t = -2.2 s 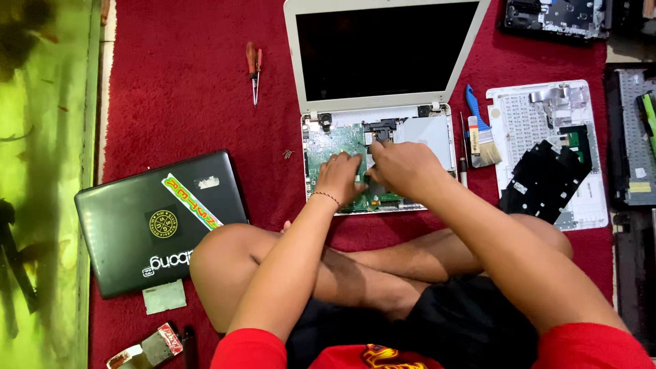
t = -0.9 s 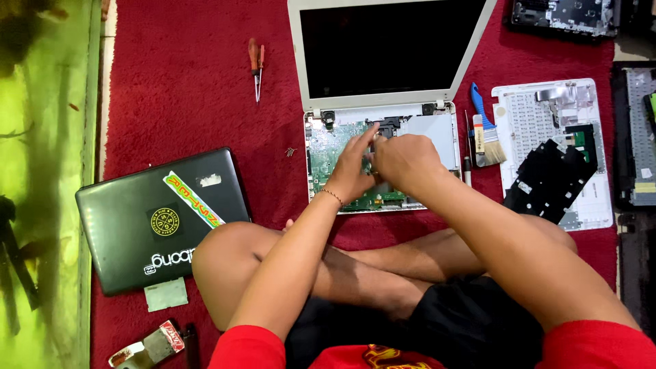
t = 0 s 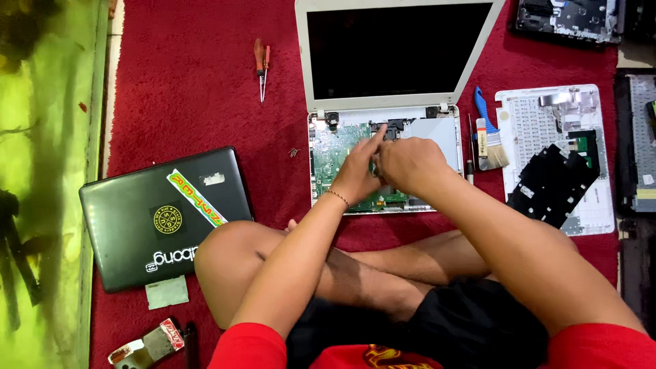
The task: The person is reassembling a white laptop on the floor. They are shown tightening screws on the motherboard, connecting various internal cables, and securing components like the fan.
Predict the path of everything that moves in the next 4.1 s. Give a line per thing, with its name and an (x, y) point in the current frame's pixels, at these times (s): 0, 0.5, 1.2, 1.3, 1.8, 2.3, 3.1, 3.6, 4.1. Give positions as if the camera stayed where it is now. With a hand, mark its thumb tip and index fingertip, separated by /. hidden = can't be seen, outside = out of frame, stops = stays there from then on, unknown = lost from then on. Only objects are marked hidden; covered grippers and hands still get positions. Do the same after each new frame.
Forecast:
black and silver screwdriver: (376, 160) (376, 163) (384, 151) (386, 151) (431, 171) (434, 169) (422, 179) (421, 180) (421, 185)
tiny screw: hidden hidden hidden hidden hidden (346, 156) (372, 172) (373, 170) (375, 178)
left hand: (394, 176)/(384, 127) (390, 178)/(385, 132) (287, 156)/(287, 155) (289, 161)/(289, 161) (287, 159)/(287, 162) (340, 160)/(344, 159) (367, 173)/(369, 164) (368, 175)/(372, 164) (373, 169)/(370, 144)
right hand: (390, 160)/(395, 158) (385, 167)/(391, 151) (383, 171)/(387, 162) (383, 171)/(392, 165) (438, 174)/(443, 176) (433, 172)/(440, 169) (430, 180)/(436, 177) (428, 180)/(435, 176) (427, 186)/(437, 179)

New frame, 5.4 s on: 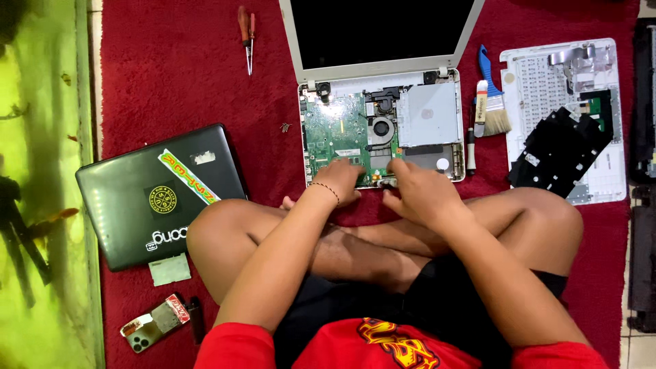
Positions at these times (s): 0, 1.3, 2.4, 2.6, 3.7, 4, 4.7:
black and silver screwdriver: (388, 182) (372, 178) (369, 174) (370, 177) (377, 180) (396, 177) (402, 173)
left hand: (361, 194)/(362, 174) (383, 187)/(384, 142) (382, 190)/(386, 160) (391, 189)/(385, 136) (275, 148)/(274, 140) (278, 142)/(280, 139) (281, 147)/(279, 143)
right hand: (385, 193)/(392, 173) (382, 182)/(383, 157) (379, 177)/(392, 164) (383, 183)/(388, 170) (377, 189)/(391, 182) (397, 179)/(413, 174) (412, 172)/(422, 170)

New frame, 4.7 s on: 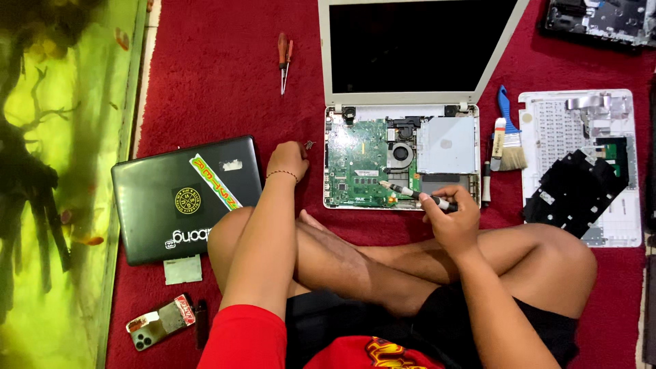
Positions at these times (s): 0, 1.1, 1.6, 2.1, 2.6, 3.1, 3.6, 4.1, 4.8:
black and silver screwdriver: (418, 196) (436, 176) (438, 176) (441, 179) (446, 141) (434, 132) (430, 132) (418, 129) (413, 128)
tiny screw: hidden (382, 161) (385, 160) (389, 165) (415, 141) hidden hidden hidden hidden
left hand: (304, 160)/(302, 157) (379, 160)/(378, 152) (383, 164)/(385, 155) (385, 168)/(387, 160) (400, 186)/(402, 157) (408, 190)/(405, 158) (407, 189)/(405, 158) (404, 190)/(404, 160) (394, 152)/(392, 135)
right hand: (429, 195)/(439, 195) (450, 174)/(469, 176) (457, 174)/(474, 178) (449, 176)/(468, 178) (446, 144)/(462, 136) (433, 134)/(444, 125) (428, 133)/(439, 125) (420, 129)/(433, 124) (417, 129)/(430, 117)

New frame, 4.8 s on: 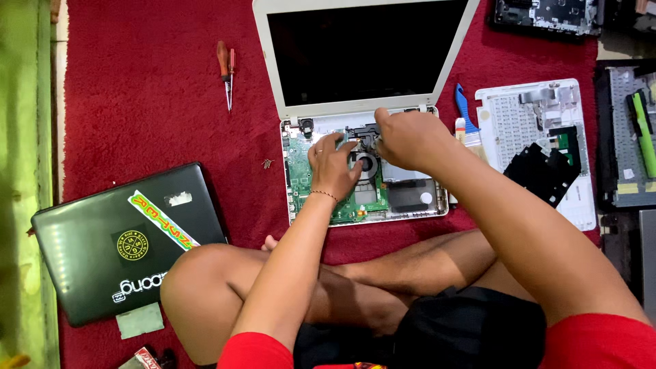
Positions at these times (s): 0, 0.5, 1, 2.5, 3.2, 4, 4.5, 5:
black and silver screwdriver: (375, 141) (366, 141) (367, 130) (366, 127) (365, 127) (402, 136) (427, 143) (415, 148)
left hand: (359, 164)/(355, 146) (377, 150)/(349, 95) (380, 146)/(368, 92) (378, 137)/(369, 94) (375, 139)/(369, 94) (380, 194)/(373, 177) (384, 214)/(382, 215) (379, 207)/(376, 211)
right hand: (379, 144)/(391, 129) (376, 133)/(385, 123) (371, 140)/(380, 119) (372, 132)/(386, 115) (371, 135)/(379, 118) (383, 138)/(390, 139) (442, 151)/(437, 141) (422, 166)/(426, 160)

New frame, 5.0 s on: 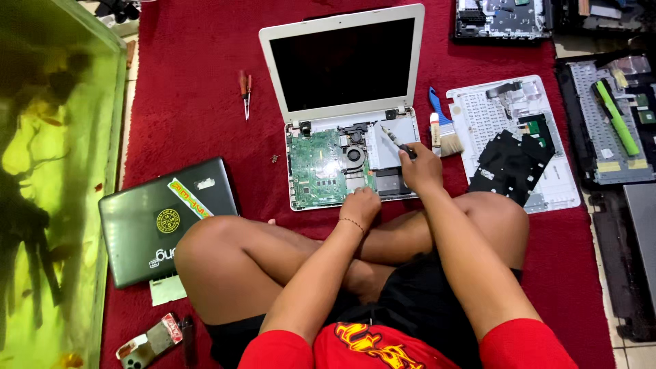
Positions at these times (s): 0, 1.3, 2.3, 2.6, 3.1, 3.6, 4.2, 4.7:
black and silver screwdriver: (399, 144) (385, 143) stops
left hand: (371, 196)/(370, 201) (311, 168)/(313, 155) (336, 154)/(332, 136) (336, 154)/(333, 137) (336, 154)/(334, 139) (336, 153)/(335, 139) (332, 155)/(336, 139) (322, 155)/(333, 154)
right hand: (401, 152)/(406, 149) (448, 138)/(455, 128) (345, 136)/(345, 132) (344, 137)/(345, 136) (346, 136)/(347, 137) (347, 136)/(346, 136) (345, 137)/(344, 137) (343, 154)/(344, 148)

